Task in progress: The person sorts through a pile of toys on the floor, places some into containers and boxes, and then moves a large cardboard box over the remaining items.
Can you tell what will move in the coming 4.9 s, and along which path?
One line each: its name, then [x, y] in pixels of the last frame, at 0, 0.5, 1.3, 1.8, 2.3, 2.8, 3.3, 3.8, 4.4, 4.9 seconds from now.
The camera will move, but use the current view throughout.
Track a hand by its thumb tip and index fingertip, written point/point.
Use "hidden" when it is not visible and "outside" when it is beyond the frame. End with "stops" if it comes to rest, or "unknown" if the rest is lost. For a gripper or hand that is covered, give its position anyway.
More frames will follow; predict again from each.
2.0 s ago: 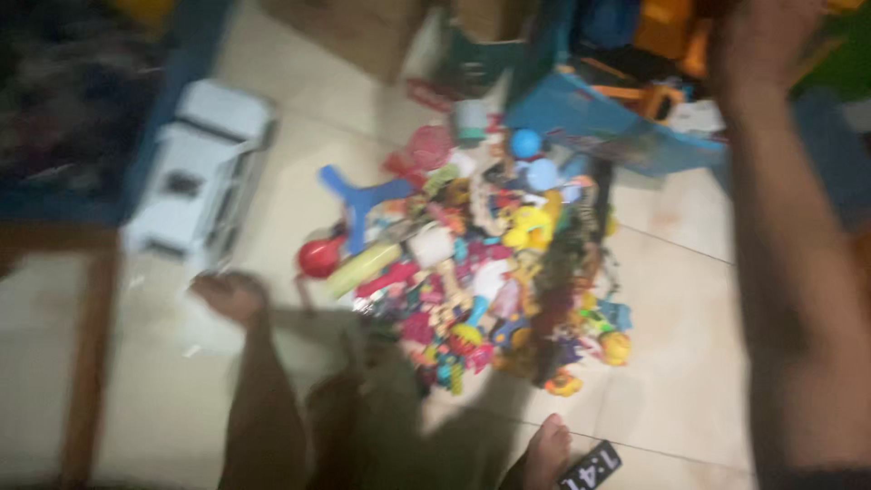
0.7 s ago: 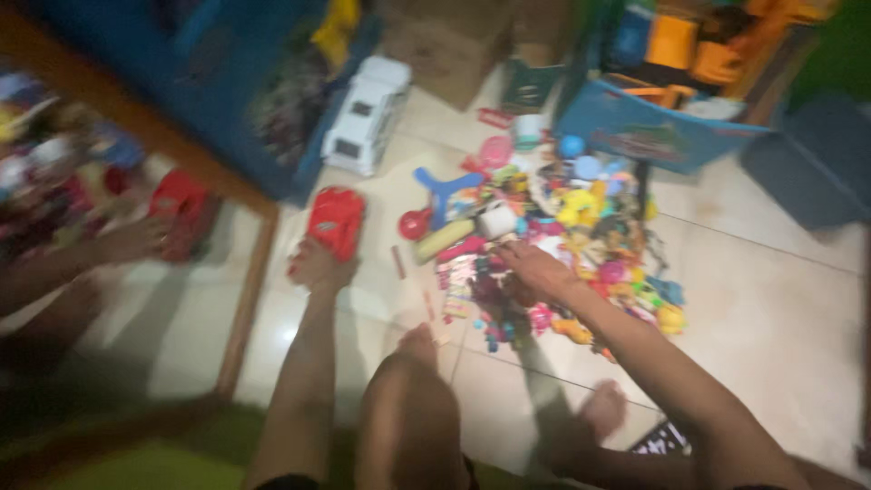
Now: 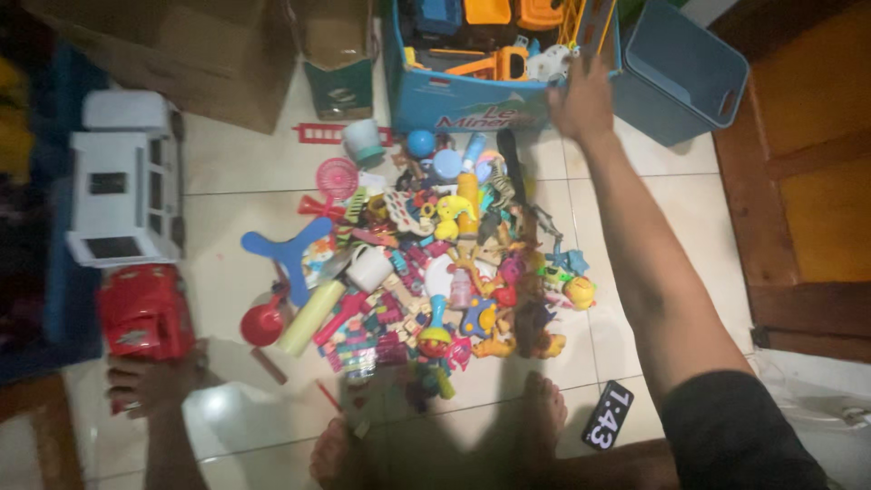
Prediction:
red toy car: [146, 324] [128, 331] [120, 331] [132, 327] stops
yellow toy car carrier truck: [588, 27] [590, 8] outside [386, 121] outside outside outside stops
yellow toy crane truck: [476, 64] [476, 64] [476, 64] [476, 64] [476, 64] [476, 64] [476, 64] [476, 64] [451, 45] [479, 13]
left hand: [199, 341]/[111, 362] [188, 348]/[90, 368] [174, 357]/[84, 371] [199, 366]/[114, 358] outside outside outside [361, 217]/[349, 192] [350, 197]/[343, 197] [327, 212]/[315, 212]
right hand: [550, 94]/[572, 60] [568, 27]/outside outside [373, 179]/[361, 174] outside [384, 432]/[383, 418] [423, 420]/[420, 388] [487, 229]/[493, 192] [466, 61]/[454, 31] [527, 8]/[517, 26]

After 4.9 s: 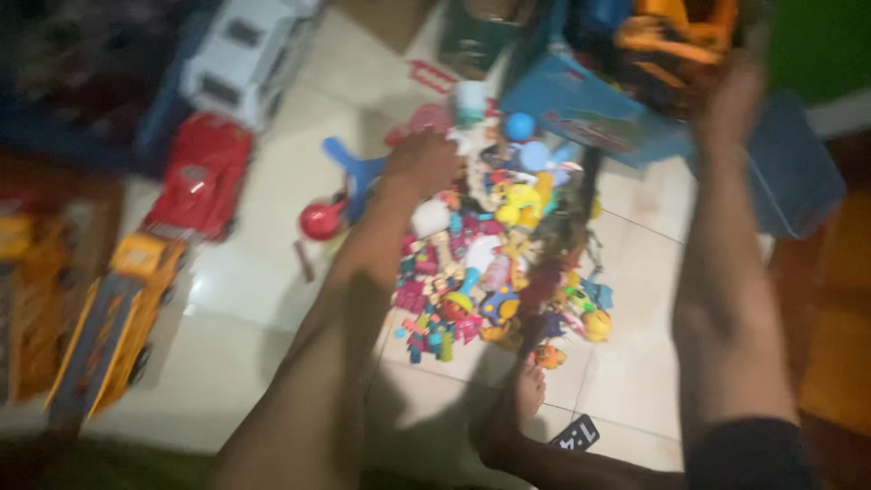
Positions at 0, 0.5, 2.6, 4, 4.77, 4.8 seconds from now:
yellow toy crane truck: [670, 48] [427, 171] [344, 63] [325, 56] stops
orange toy excavator: [693, 64] [693, 64] hidden [472, 157] [261, 229] [266, 233]
left hand: [462, 166]/[446, 160] [242, 175]/[253, 169] [353, 109]/[324, 73] [379, 256]/[361, 204] [204, 276]/[179, 230] [203, 269]/[180, 227]
right hand: [736, 64]/[715, 76] [471, 171]/[452, 147] [691, 122]/[696, 118] [522, 225]/[534, 218] [343, 371]/[353, 361] [356, 366]/[366, 358]

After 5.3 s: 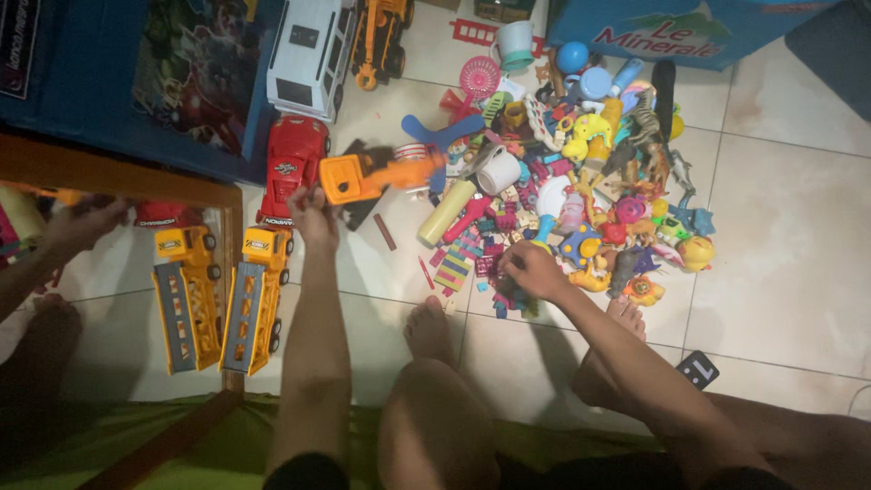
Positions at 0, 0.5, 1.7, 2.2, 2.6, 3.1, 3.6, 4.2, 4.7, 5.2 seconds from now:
orange toy excavator: [370, 177] [355, 152] [360, 97] stops
green and blue toy truck: hidden hidden hidden outside outside [360, 188] [330, 225] [345, 179] [344, 167] [342, 197]
left hand: [319, 191]/[306, 187] [364, 193]/[309, 172] [414, 175]/[360, 164] [417, 181]/[358, 167] [402, 189]/[371, 184] [296, 243]/[307, 242] [316, 269]/[309, 256] [326, 209]/[318, 195] [335, 181]/[326, 161] [321, 212]/[292, 207]
right hand: [506, 266]/[507, 266] [505, 262]/[505, 262] outside outside outside [358, 222]/[364, 212] [361, 304]/[346, 283] [611, 79]/[624, 41] unknown

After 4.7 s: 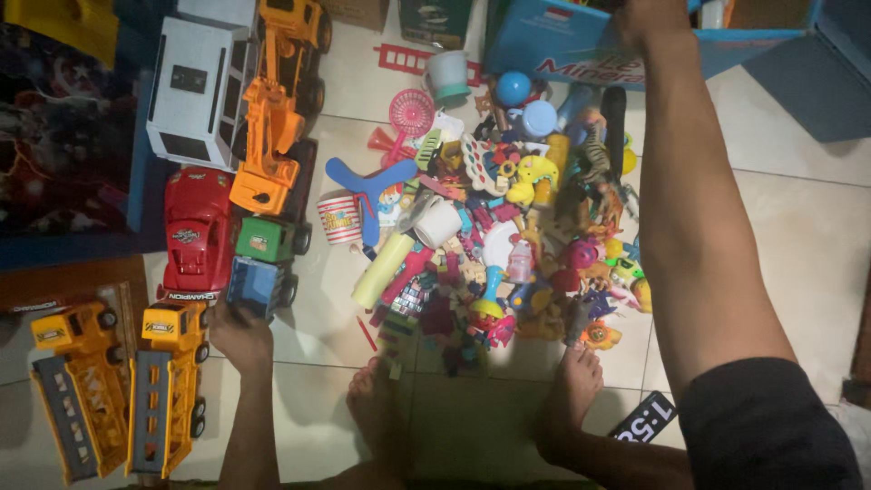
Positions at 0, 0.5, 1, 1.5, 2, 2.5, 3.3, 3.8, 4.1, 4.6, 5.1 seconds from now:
orange toy dump truck: hidden hidden [454, 194] [431, 177] [409, 174] [328, 250] outside [265, 442] [266, 443] [262, 416] [258, 390]
left hand: [239, 309]/[225, 287] [232, 338]/[197, 337] [271, 431]/[246, 421] [312, 414]/[297, 403] [314, 401]/[302, 396] [273, 404]/[256, 393] outside [283, 460]/[215, 464] [296, 448]/[217, 451] [456, 344]/[464, 294] [522, 227]/[521, 190]

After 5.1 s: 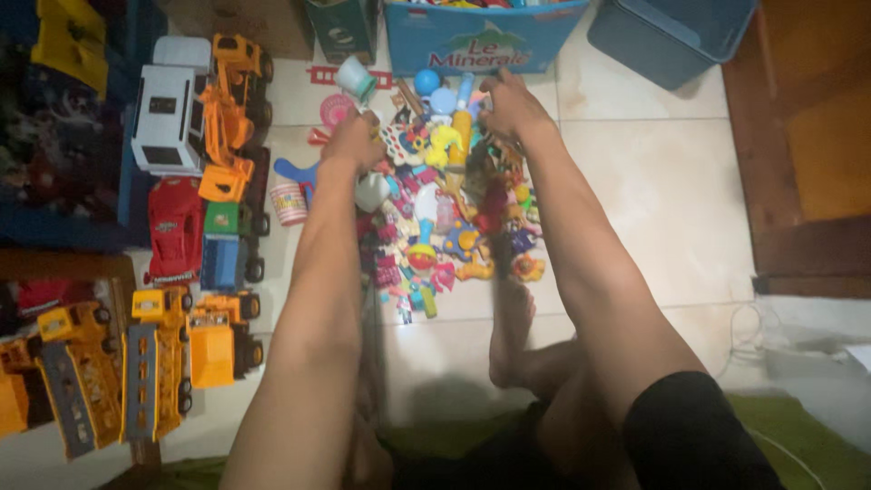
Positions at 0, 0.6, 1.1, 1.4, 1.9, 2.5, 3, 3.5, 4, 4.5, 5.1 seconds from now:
blue Le Minerale cardboard box: [483, 34] [497, 26] [505, 29] [509, 45] [511, 72] [503, 68] [485, 64] [472, 60] [456, 67] [461, 70] [483, 71]
left hand: [380, 146]/[376, 121] [389, 125]/[391, 103] [394, 125]/[390, 105] [401, 127]/[394, 111] [419, 123]/[412, 103] [428, 56]/outside outside [449, 10]/outside [436, 65]/[445, 47] [426, 101]/[437, 80] [440, 108]/[453, 93]
right hand: [482, 117]/[485, 87] [457, 56]/outside [472, 86]/[480, 22] [484, 116]/[489, 63] [468, 161]/[463, 123] [470, 158]/[459, 128] [468, 160]/[459, 123] [460, 164]/[458, 131] [457, 172]/[451, 133] [454, 172]/[449, 152] [556, 84]/[579, 86]

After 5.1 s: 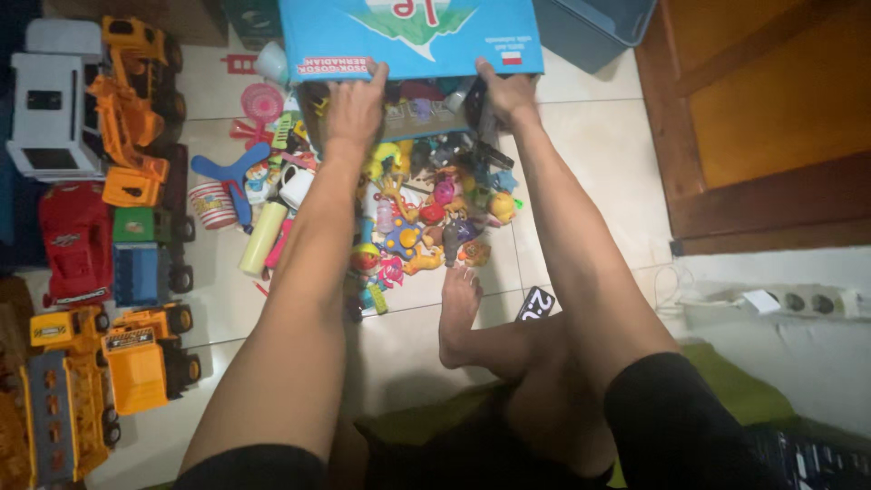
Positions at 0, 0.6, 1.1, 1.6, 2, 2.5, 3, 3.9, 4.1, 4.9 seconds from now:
blue Le Minerale cardboard box: [411, 52] [418, 120] [420, 123] [414, 97] [425, 89] [420, 89] [417, 91] stops
left hand: [368, 89]/[378, 74] [378, 113]/[380, 111] unknown
right hand: [478, 60]/[501, 62] [484, 120]/[492, 116] [488, 120]/[490, 113] [493, 103]/[499, 78] [529, 80]/[532, 80] [517, 103]/[523, 91] [512, 117]/[521, 104] [510, 125]/[521, 113] stops

